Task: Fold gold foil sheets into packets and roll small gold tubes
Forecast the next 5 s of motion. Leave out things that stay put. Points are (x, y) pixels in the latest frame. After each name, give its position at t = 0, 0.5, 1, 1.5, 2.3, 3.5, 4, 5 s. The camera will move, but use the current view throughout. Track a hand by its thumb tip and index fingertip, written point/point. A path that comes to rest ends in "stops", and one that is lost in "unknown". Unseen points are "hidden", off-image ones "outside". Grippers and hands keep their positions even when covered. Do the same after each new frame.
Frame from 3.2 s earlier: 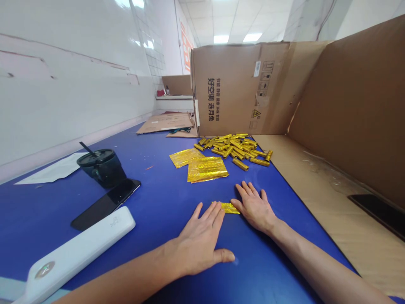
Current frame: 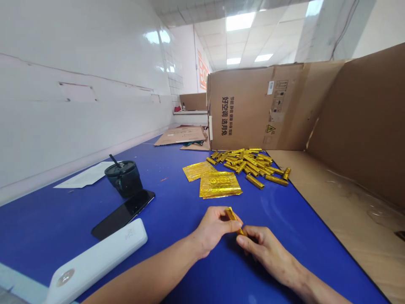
folded gold foil piece: (236, 222) (236, 220) (247, 222) (243, 225) (238, 230) (236, 225) (237, 221) (239, 224)
left hand: (245, 226)/(242, 226) (235, 213)/(233, 216) (237, 225)/(237, 232) (243, 235)/(242, 245) (239, 217)/(235, 240) (234, 212)/(227, 227) (231, 204)/(224, 221) (242, 235)/(239, 248)
right hand: (238, 237)/(247, 253) (245, 228)/(250, 243) (256, 214)/(260, 228) (243, 235)/(247, 251) (243, 234)/(248, 241) (242, 230)/(251, 251) (247, 228)/(256, 244) (241, 239)/(251, 254)

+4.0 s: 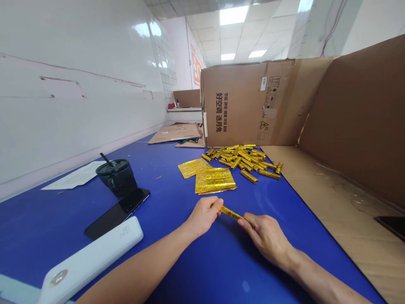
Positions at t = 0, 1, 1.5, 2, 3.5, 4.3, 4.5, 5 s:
left hand: (225, 197)/(218, 214) (236, 226)/(233, 239) (228, 211)/(225, 225) (222, 206)/(221, 215) (231, 221)/(229, 232) (229, 219)/(227, 227) (231, 224)/(231, 231) (229, 222)/(229, 233)
right hand: (240, 219)/(249, 234) (235, 230)/(244, 244) (240, 223)/(247, 235) (241, 216)/(245, 229) (242, 218)/(251, 234) (245, 212)/(251, 227) (242, 218)/(250, 233) (241, 219)/(251, 234)

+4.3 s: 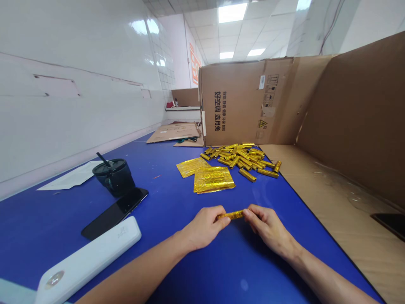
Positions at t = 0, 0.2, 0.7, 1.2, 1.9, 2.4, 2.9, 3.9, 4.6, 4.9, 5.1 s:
folded gold foil piece: (233, 215) (233, 220) (235, 217) (234, 218) (233, 216) (232, 215) (231, 219) (230, 217) (230, 222) (231, 225) (230, 218)
left hand: (227, 218)/(226, 226) (229, 223)/(229, 230) (228, 221)/(227, 232) (226, 210)/(225, 222) (226, 212)/(225, 223) (225, 213)/(229, 218) (227, 217)/(229, 221) (224, 211)/(223, 212) (228, 221)/(234, 219) (227, 220)/(232, 223) (221, 212)/(225, 213)
right hand: (243, 211)/(249, 226) (240, 217)/(248, 231) (239, 218)/(249, 233) (241, 221)/(241, 229) (242, 215)/(248, 229) (239, 216)/(241, 224) (236, 221)/(239, 235) (237, 219)/(240, 234) (236, 224)/(235, 226) (236, 225)/(240, 240) (240, 218)/(246, 232)

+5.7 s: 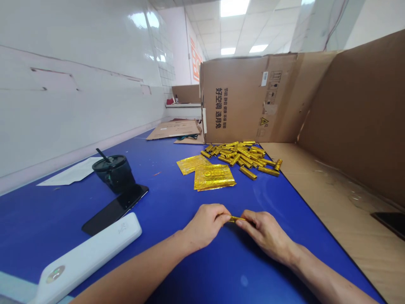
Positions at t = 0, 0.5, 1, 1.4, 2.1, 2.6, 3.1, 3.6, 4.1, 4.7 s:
folded gold foil piece: (233, 219) (233, 217) (231, 217) (231, 212) (236, 217) (232, 225) (235, 231) (231, 225) (230, 221) (230, 215)
left hand: (229, 217)/(232, 224) (226, 212)/(228, 220) (227, 216)/(229, 216) (228, 212)/(226, 211) (236, 220)/(232, 221) (236, 214)/(229, 222) (239, 231)/(238, 223) (238, 219)/(235, 217) (236, 216)/(233, 215) (231, 210)/(231, 211)
right hand: (238, 222)/(243, 231) (240, 216)/(244, 229) (238, 221)/(235, 225) (239, 217)/(245, 231) (242, 209)/(248, 222) (239, 217)/(243, 223) (238, 216)/(244, 225) (243, 210)/(243, 208) (243, 211)/(245, 213) (241, 212)/(244, 209)

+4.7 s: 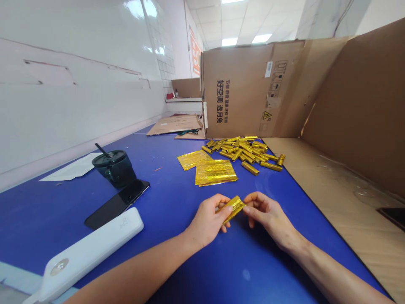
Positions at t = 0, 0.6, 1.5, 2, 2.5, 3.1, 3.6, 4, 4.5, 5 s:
folded gold foil piece: (232, 210) (232, 216) (234, 224) (231, 228) (234, 230) (236, 230) (243, 224) (242, 226) (243, 222) (243, 222)
left hand: (233, 206)/(233, 206) (231, 212)/(235, 205) (232, 215)/(243, 207) (232, 215)/(239, 212) (233, 217)/(244, 214) (236, 218)/(245, 213) (235, 226)/(250, 216) (237, 228)/(252, 215) (234, 232)/(253, 211) (237, 231)/(253, 218)
right hand: (243, 207)/(246, 205) (243, 209)/(241, 212) (242, 212)/(246, 218) (242, 218)/(241, 223) (242, 216)/(248, 223) (244, 214)/(248, 221) (247, 208)/(251, 215) (245, 207)/(249, 214) (247, 204)/(252, 213) (245, 203)/(251, 213)

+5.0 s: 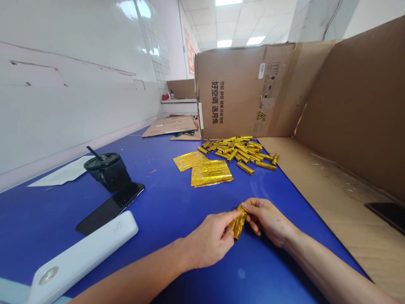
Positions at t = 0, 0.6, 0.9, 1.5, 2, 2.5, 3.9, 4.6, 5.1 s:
folded gold foil piece: (239, 222) (230, 208) (227, 208) (228, 206) (229, 209) (229, 212) (235, 216) (236, 212) (238, 213)
left hand: (232, 231)/(248, 217) (224, 211)/(230, 201) (223, 208)/(227, 200) (227, 205)/(217, 202) (227, 208)/(224, 210) (226, 211)/(225, 211) (230, 217)/(235, 210) (234, 221)/(240, 204) (231, 222)/(239, 205)
right hand: (240, 202)/(246, 213) (240, 203)/(245, 211) (238, 206)/(238, 200) (238, 210)/(232, 210) (237, 208)/(232, 211) (236, 212)/(230, 219) (238, 206)/(242, 215) (235, 208)/(238, 192) (235, 210)/(240, 189)

